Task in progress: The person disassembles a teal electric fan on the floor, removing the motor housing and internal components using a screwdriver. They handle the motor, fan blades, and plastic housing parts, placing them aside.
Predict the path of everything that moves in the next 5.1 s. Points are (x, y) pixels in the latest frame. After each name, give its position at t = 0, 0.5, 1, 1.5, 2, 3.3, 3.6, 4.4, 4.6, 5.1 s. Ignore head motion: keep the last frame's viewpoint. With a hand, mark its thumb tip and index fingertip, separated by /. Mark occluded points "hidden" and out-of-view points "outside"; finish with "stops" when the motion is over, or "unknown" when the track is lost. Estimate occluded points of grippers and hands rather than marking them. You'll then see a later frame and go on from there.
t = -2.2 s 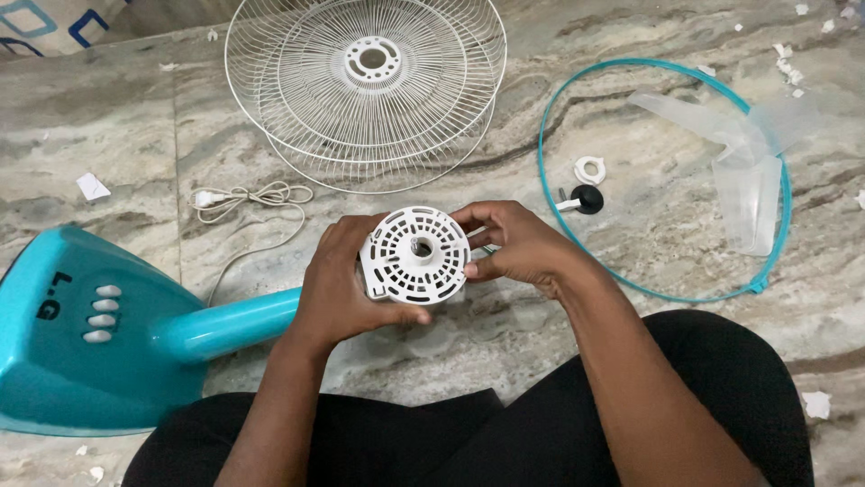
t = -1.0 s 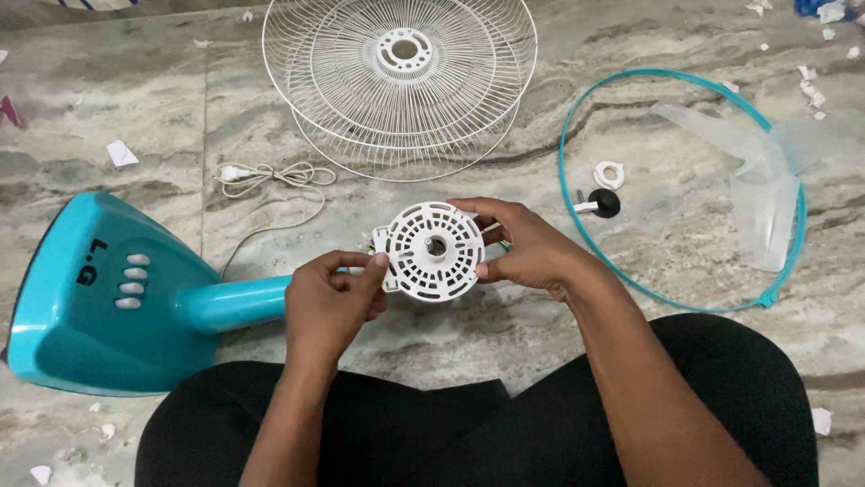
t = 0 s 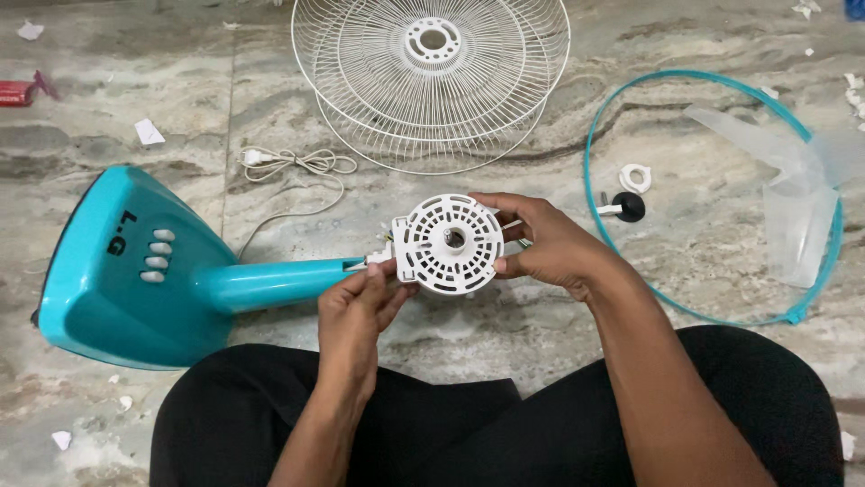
left hand: (386, 265)/(404, 264) (402, 267)/(410, 262) (385, 262)/(388, 252) (390, 211)/(404, 236) (390, 216)/(403, 230) (400, 213)/(388, 201) (442, 255)/(412, 186) (465, 301)/(422, 199) (461, 315)/(417, 185) (368, 290)/(371, 251)
right hand: (495, 271)/(466, 201) (497, 268)/(467, 201) (493, 271)/(463, 204) (493, 274)/(463, 205) (490, 273)/(459, 202) (479, 214)/(474, 213) (480, 215)/(475, 212) (482, 245)/(476, 221) (481, 245)/(475, 220) (488, 242)/(480, 217)

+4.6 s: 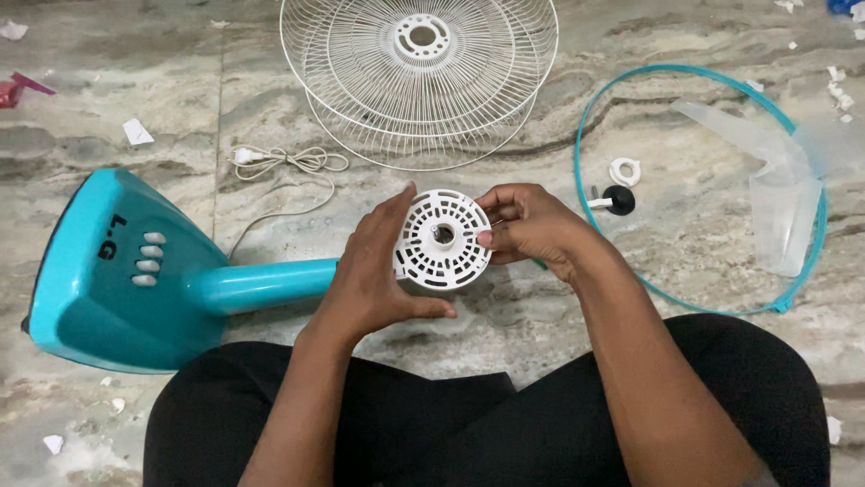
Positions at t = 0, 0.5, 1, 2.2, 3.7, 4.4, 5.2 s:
left hand: (453, 312)/(408, 183) (362, 288)/(364, 249) (364, 281)/(368, 238) (402, 301)/(372, 199) (408, 277)/(412, 263) (418, 282)/(411, 260) (430, 288)/(396, 202)
right hand: (473, 242)/(468, 217) (480, 239)/(473, 215) (489, 240)/(476, 196) (446, 302)/(444, 180) (411, 258)/(442, 188) (412, 258)/(440, 189) (478, 214)/(497, 163)

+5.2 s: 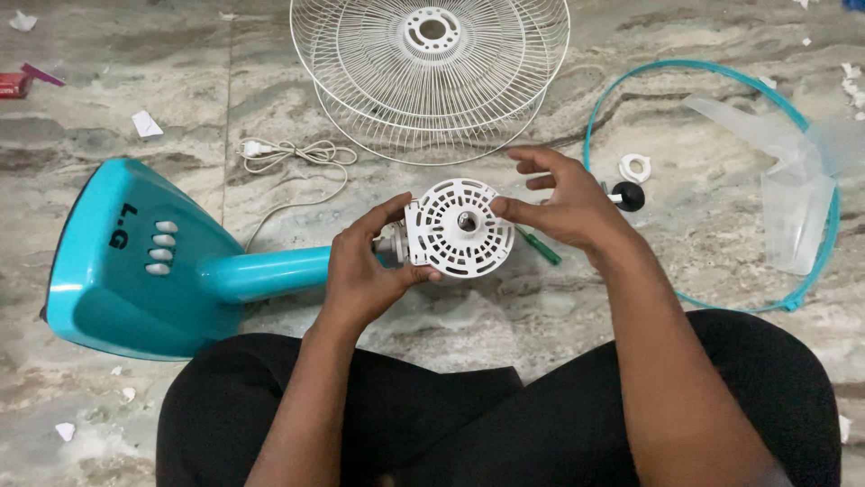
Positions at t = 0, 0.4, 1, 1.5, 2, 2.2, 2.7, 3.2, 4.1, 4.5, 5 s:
green-handled screwdriver: (537, 245) (537, 245) (551, 146) (476, 169) (472, 180) (469, 180) (454, 167) (453, 144) stops
left hand: (443, 282)/(410, 196) (444, 281)/(412, 196) (443, 264)/(411, 199) (438, 259)/(413, 200) (440, 261)/(415, 201) (440, 262)/(415, 201) (441, 262)/(416, 202) (449, 269)/(424, 202) (467, 301)/(440, 209) (465, 300)/(444, 213) (464, 303)/(444, 215)
right hand: (491, 209)/(511, 158) (548, 236)/(567, 219) (556, 154)/(564, 142) (484, 148)/(488, 162) (468, 165)/(484, 174) (452, 172)/(479, 177) (442, 177)/(457, 164) (451, 136)/(465, 136) (435, 137)/(464, 132) stops

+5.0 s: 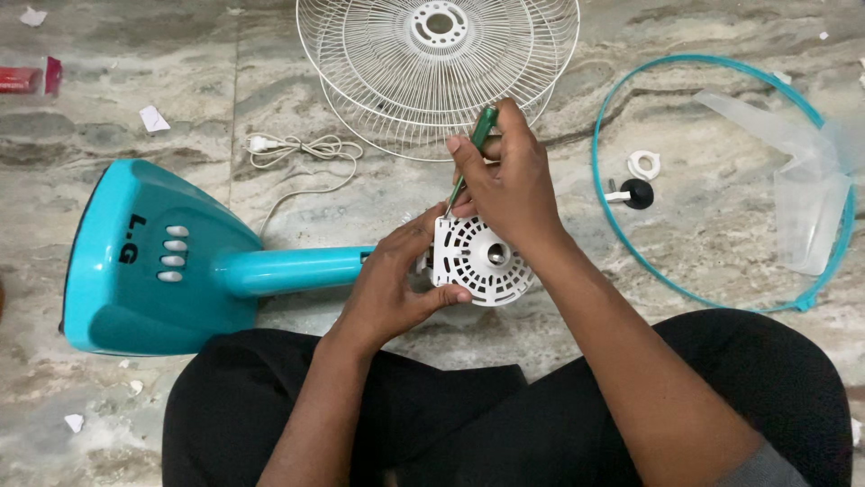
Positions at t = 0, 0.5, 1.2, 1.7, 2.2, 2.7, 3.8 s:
green-handled screwdriver: (472, 154) (478, 153) (480, 197) (469, 238) (508, 197) (481, 203) (471, 228)
left hand: (473, 307)/(453, 217) (474, 305)/(452, 210) (471, 303)/(448, 213) (438, 230)/(438, 213) (427, 222)/(429, 206) (421, 222)/(431, 210) (424, 245)/(411, 229)
right hand: (452, 138)/(480, 130) (459, 138)/(483, 133) (444, 205)/(478, 197) (443, 245)/(476, 229) (478, 194)/(510, 186) (449, 205)/(481, 198) (430, 244)/(460, 224)

